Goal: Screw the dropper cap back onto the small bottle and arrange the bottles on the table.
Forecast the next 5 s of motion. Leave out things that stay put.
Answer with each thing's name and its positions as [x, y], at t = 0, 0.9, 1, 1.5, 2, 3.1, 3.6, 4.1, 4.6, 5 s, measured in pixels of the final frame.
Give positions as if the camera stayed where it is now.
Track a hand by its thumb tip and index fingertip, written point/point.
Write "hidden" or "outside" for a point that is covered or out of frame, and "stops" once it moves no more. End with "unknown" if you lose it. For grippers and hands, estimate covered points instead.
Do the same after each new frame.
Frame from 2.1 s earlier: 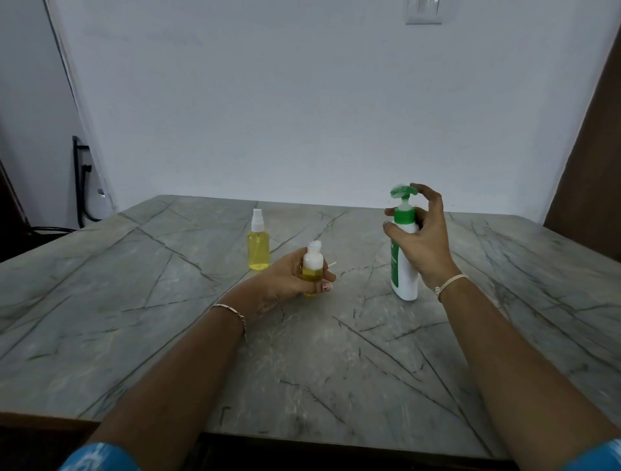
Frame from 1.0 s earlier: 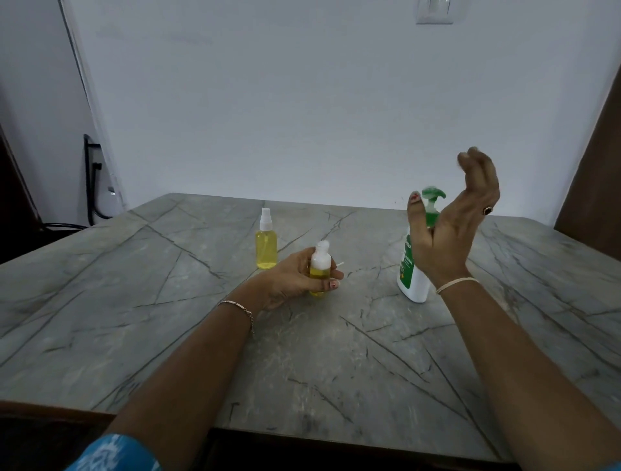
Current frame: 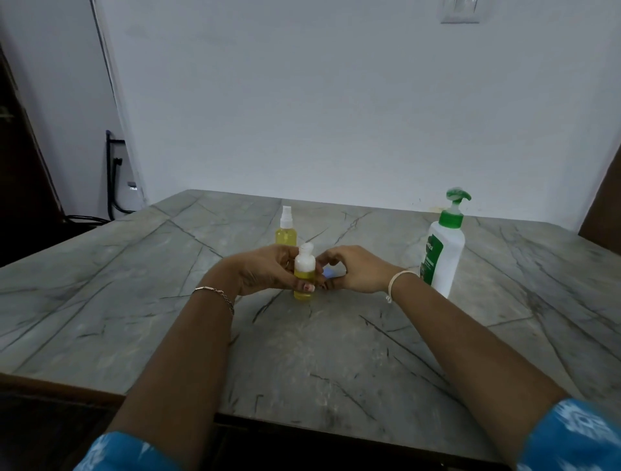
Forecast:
small clear bottle of yellow liquid: [305, 274] [310, 267] [311, 267] [312, 267] [312, 270] [321, 269] stops
blue dropper cap with tube: [329, 273] [355, 180] [352, 175] [324, 201] [314, 237] [322, 237] stops
left hand: [307, 292]/[322, 273] [316, 282]/[325, 262] [317, 282]/[326, 261] [319, 282]/[328, 261] [318, 281]/[328, 260] [331, 279]/[332, 261] [332, 280]/[333, 259] [331, 282]/[333, 259] [330, 282]/[333, 264] [328, 281]/[334, 265]
right hand: [322, 283]/[316, 261] [352, 177]/[356, 171] [351, 172]/[354, 165] [321, 201]/[324, 193] [310, 237]/[312, 227] [323, 235]/[313, 228] [321, 244]/[314, 231] [321, 242]/[313, 233] [323, 246]/[324, 230] [324, 244]/[317, 235]

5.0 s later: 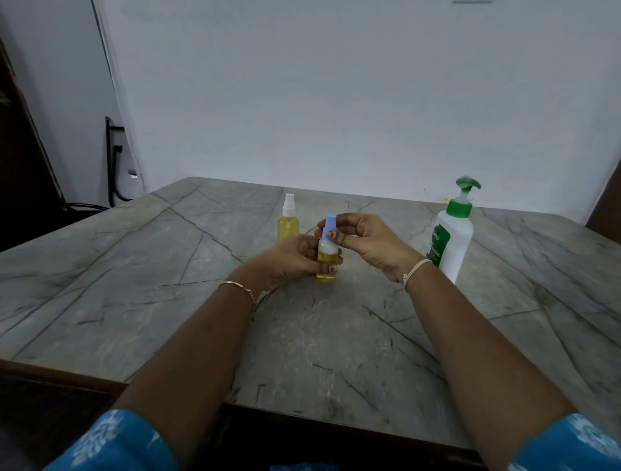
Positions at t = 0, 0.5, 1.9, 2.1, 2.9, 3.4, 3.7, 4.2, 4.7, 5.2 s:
small clear bottle of yellow liquid: [327, 259] [333, 253] [341, 245] [344, 242] [344, 236] stops
blue dropper cap with tube: [330, 227] [335, 221] [345, 216] [347, 214] [347, 207] stops
white and green Dettol pump bottle: [450, 243] [450, 243] [450, 243] [450, 243] [450, 243] [450, 243] [450, 243] [450, 243] [438, 240] [423, 230]
yellow spray bottle with white cap: [288, 225] [288, 225] [288, 225] [289, 228] [302, 223] stops
left hand: [331, 271]/[338, 254] [345, 262]/[338, 248] [298, 231]/[260, 211] [299, 247]/[275, 221] [310, 241]/[291, 226] [310, 245]/[292, 228] [306, 247]/[292, 243] [320, 252]/[312, 247] [323, 254]/[317, 249] [333, 260]/[329, 252]
right hand: [328, 232]/[321, 224] [330, 227]/[327, 216] [335, 244]/[345, 228] [338, 241]/[348, 223] [339, 239]/[348, 222] [342, 226]/[362, 207] [372, 213]/[377, 204] [415, 239]/[486, 216] [416, 241]/[440, 227] [408, 236]/[412, 221]

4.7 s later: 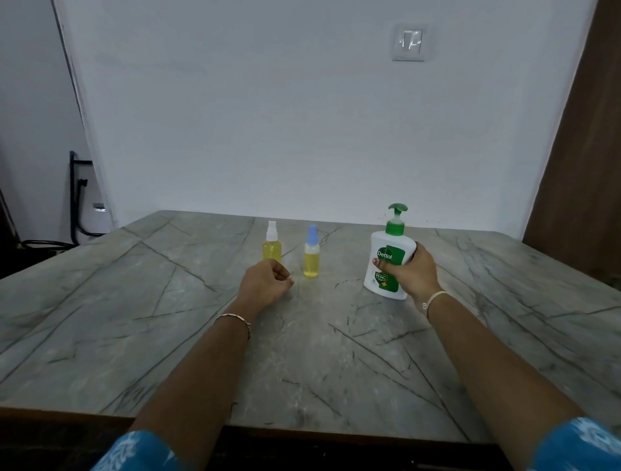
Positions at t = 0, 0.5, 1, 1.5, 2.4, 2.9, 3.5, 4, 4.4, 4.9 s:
white and green Dettol pump bottle: [389, 261] [377, 254] [366, 250] [363, 249] [364, 249] [363, 249] [363, 249] [363, 245] [364, 249] [364, 250]
left hand: [292, 279]/[287, 275] [301, 284]/[298, 277] [299, 279]/[297, 274] [300, 280]/[298, 274] [276, 271]/[267, 266] [279, 270]/[258, 254] [296, 263]/[284, 250] [315, 274]/[298, 247] [318, 274]/[306, 255] [319, 271]/[307, 260]
right hand: [373, 263]/[394, 249] [367, 258]/[371, 244] [357, 254]/[354, 243] [356, 255]/[350, 246] [344, 273]/[382, 247] [341, 268]/[379, 250] [341, 271]/[376, 253] [340, 272]/[372, 247] [345, 276]/[375, 245] [338, 273]/[377, 247]

